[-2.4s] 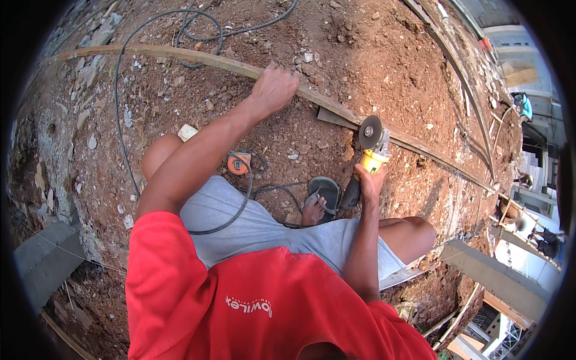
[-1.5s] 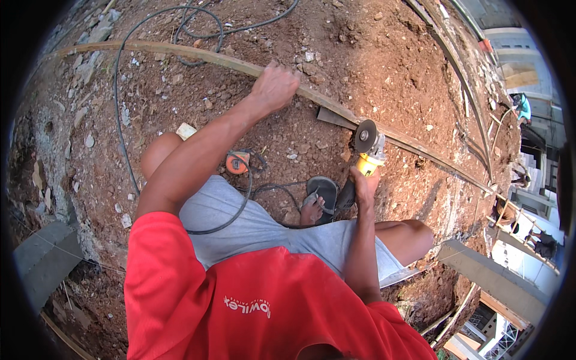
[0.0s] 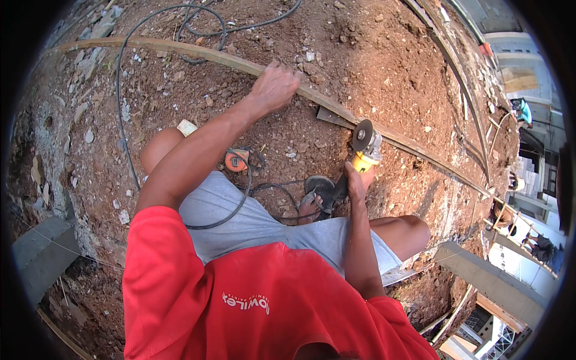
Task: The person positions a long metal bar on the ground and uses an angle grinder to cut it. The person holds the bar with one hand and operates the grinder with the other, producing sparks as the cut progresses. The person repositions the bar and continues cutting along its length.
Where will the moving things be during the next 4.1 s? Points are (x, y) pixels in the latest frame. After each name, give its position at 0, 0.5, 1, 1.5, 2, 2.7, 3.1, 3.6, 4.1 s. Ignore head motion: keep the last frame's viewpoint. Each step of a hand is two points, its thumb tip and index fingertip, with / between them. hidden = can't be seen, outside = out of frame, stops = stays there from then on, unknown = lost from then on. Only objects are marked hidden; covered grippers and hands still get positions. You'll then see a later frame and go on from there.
yellow angle grinder: (363, 161) (362, 161) (362, 160) (362, 159) (363, 160) (374, 172) (367, 163) stops
long rusty metal bar: (396, 140) (396, 140) (396, 140) (396, 139) (396, 140) (410, 140) (406, 140) stops
left hand: (286, 85)/(289, 81) (286, 85)/(290, 80) (285, 86)/(290, 80) (286, 87)/(291, 80) (285, 87)/(290, 81) (310, 104)/(283, 88) (303, 114)/(283, 92) stops
right hand: (347, 162)/(357, 159) (347, 161)/(356, 158) (346, 161)/(355, 158) (346, 160)/(355, 157) (347, 160)/(357, 158) (358, 171)/(368, 168) (352, 165)/(362, 161) stops

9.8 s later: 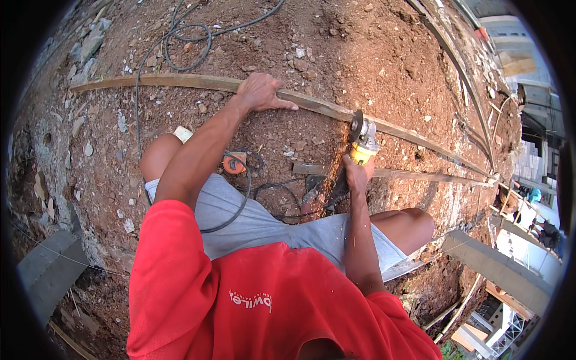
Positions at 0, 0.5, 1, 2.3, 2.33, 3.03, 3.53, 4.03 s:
yellow angle grinder: (362, 153) (362, 153) (390, 171) (379, 161) (379, 159) (377, 158) (374, 157) (374, 155)
long rusty metal bar: (401, 132) (402, 132) (433, 141) (424, 135) stops
left hand: (294, 112)/(277, 90) (295, 111)/(276, 91) (306, 104)/(291, 77) (312, 101)/(301, 70) stops
right hand: (345, 156)/(355, 151) (345, 156)/(356, 151) (374, 165)/(384, 161) (362, 161)/(375, 155) (362, 160)/(375, 154) (361, 157)/(374, 152) stops

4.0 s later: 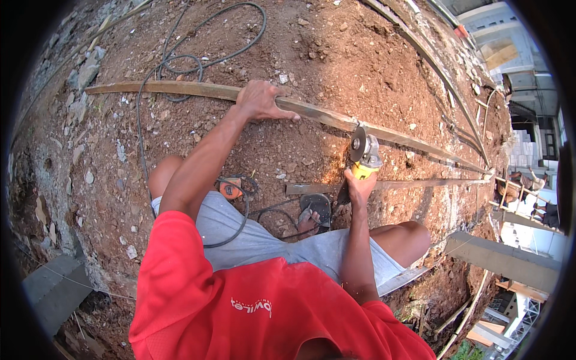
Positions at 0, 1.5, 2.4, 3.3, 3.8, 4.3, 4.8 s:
yellow angle grinder: (363, 169) (366, 174) (372, 165) (380, 172) (354, 159) stops
long rusty metal bar: (405, 140) (402, 146) (411, 172) (421, 171) (418, 158) (387, 148) (382, 148)
left hand: (297, 122)/(282, 97) (292, 125)/(280, 103) (238, 122)/(222, 125) (224, 120)/(238, 129) (221, 63)/(229, 80) (223, 75)/(228, 90) (226, 78)/(230, 91)
right hand: (347, 169)/(359, 164) (350, 174)/(363, 168) (357, 163)/(363, 163) (363, 171)/(369, 168) (340, 165)/(346, 161) stops

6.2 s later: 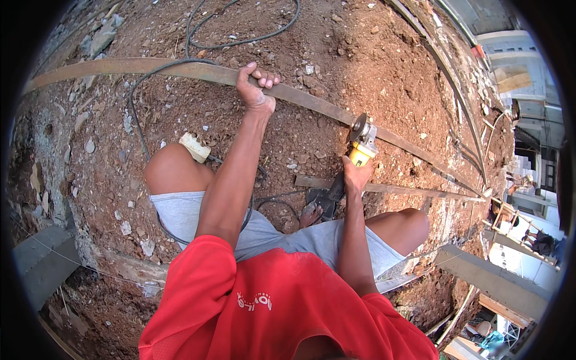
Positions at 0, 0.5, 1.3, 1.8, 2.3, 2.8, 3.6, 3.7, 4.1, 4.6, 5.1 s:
yellow angle grinder: (361, 155) (360, 154) (397, 163) (435, 164) (409, 142) (400, 139) (405, 145) (408, 145) (410, 149) (420, 160) (424, 169)
long rusty metal bar: (409, 147) (416, 151) (422, 156) stops
black power cable: (133, 87) (133, 87) (133, 87) (133, 87) (133, 87) (133, 87) (133, 87) (195, 45) (235, 43) (390, 129) (356, 109)
right hand: (344, 156)/(355, 154) (344, 156)/(355, 154) (382, 160)/(384, 160) (424, 162)/(422, 156) (398, 136)/(393, 135) (392, 130)/(390, 130) (400, 136)/(397, 136) (402, 137)/(399, 137) (405, 140)/(402, 140) (418, 152)/(414, 149) (420, 160)/(416, 158)

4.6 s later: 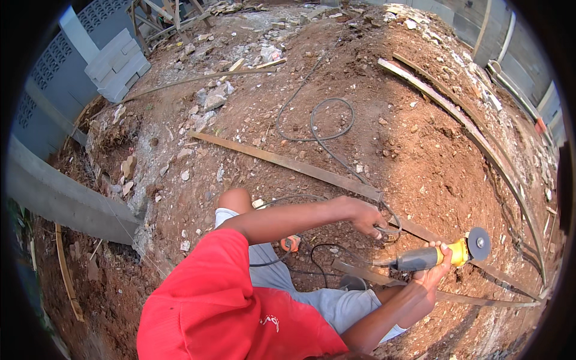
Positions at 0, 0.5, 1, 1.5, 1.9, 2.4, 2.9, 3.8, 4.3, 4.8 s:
yellow angle grinder: (447, 254) (451, 264) (449, 258) (448, 259) (446, 247) (442, 248) (437, 247) (443, 246) (442, 254) (450, 260)
short rusty metal bar piece: (290, 163) (290, 163) (289, 163) (253, 173) (226, 159) (135, 85) (172, 139) stops
black power cable: (387, 211) (377, 200) (377, 200) (377, 200) (377, 200) (377, 200) (377, 200) (244, 112) (339, 189) (337, 203)
left hand: (380, 237)/(377, 228) (341, 179)/(331, 191) (336, 176)/(329, 178) (291, 186)/(292, 187) (261, 155)/(263, 158) (140, 71)/(144, 84) (217, 223)/(212, 226) (227, 31)/(230, 27) (275, 202)/(302, 172) (308, 260)/(299, 255)

